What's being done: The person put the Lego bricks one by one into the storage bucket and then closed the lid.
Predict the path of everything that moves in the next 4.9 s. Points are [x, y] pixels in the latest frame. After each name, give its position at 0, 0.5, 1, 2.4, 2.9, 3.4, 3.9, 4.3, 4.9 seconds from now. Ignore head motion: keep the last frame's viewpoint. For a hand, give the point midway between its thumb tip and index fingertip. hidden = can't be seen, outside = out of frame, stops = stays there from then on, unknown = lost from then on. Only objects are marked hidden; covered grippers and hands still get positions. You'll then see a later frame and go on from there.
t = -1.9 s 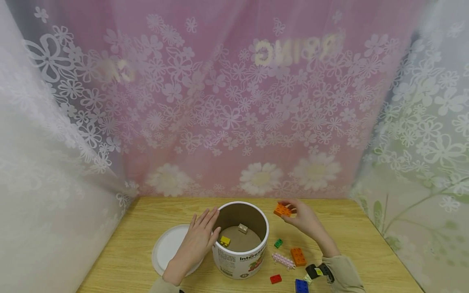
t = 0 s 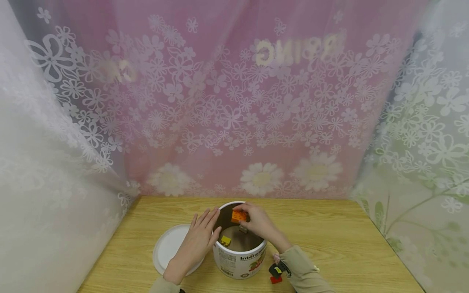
orange Lego brick: [239, 216] [243, 234] stops
orange Lego brick: [299, 257] [299, 257] [299, 257] [299, 257] [298, 255] [299, 250] [299, 234] [295, 227] [283, 215]
right hand: [241, 215] [241, 210] [257, 203] [296, 239] [297, 254] [298, 249] [297, 232] [294, 225] [282, 215]

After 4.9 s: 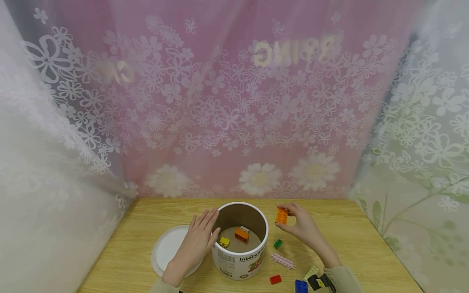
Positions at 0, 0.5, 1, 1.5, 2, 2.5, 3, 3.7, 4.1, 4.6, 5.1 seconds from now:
orange Lego brick: [281, 216] [266, 209] [246, 213] [238, 220] [235, 223] [233, 243] stops
right hand: [281, 215] [266, 209] [245, 213] [238, 220] [238, 222] [241, 215] [261, 208] [290, 213] [299, 226] [307, 245] [310, 269]

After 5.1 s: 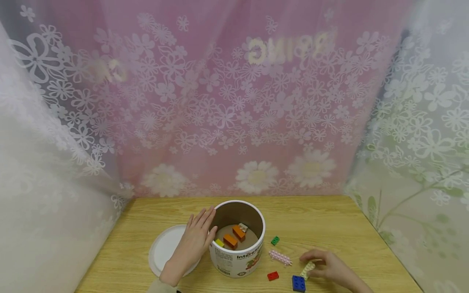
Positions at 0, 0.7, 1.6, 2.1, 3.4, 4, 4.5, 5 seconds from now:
long cream Lego brick: [307, 270] [306, 266] [295, 229] [278, 212] [240, 210] [231, 213] [228, 221] [231, 231]
right hand: [307, 265] [309, 267] [296, 228] [280, 212] [242, 210] [234, 212] [235, 210] [240, 205]

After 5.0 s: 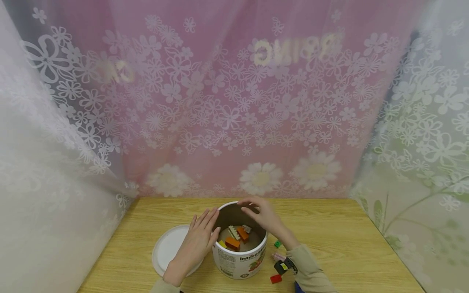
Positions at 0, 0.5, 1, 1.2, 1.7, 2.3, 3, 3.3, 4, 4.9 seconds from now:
blue Lego brick: [298, 288] [298, 288] [298, 288] [298, 288] [298, 288] [298, 288] [298, 288] [301, 287] [301, 281] [296, 239]
right hand: [244, 207] [263, 205] [282, 212] [288, 218] [296, 231] [301, 246] [298, 269] [298, 277] [298, 278] [292, 237]

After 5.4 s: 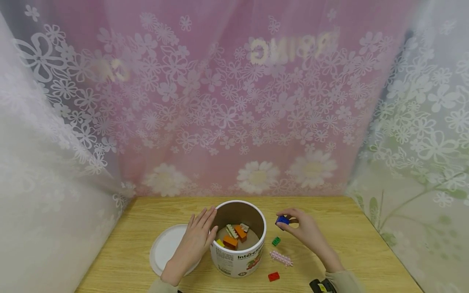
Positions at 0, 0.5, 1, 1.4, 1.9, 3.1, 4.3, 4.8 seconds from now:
blue Lego brick: [282, 221] [266, 209] [254, 212] [250, 219] [250, 227] [248, 246] stops
right hand: [281, 219] [266, 208] [254, 212] [249, 219] [250, 222] [270, 207] [278, 245] [280, 241]

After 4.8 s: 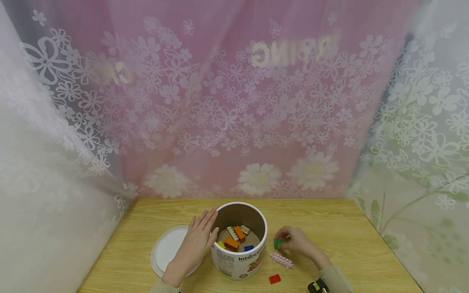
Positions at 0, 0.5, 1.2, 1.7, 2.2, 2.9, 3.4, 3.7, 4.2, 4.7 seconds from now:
small green Lego brick: [278, 243] [281, 223] [271, 212] [257, 211] [252, 215] [250, 238] stops
right hand: [281, 243] [282, 222] [272, 212] [258, 212] [253, 216] [257, 211] [269, 208] [278, 213] [280, 231] [279, 252]

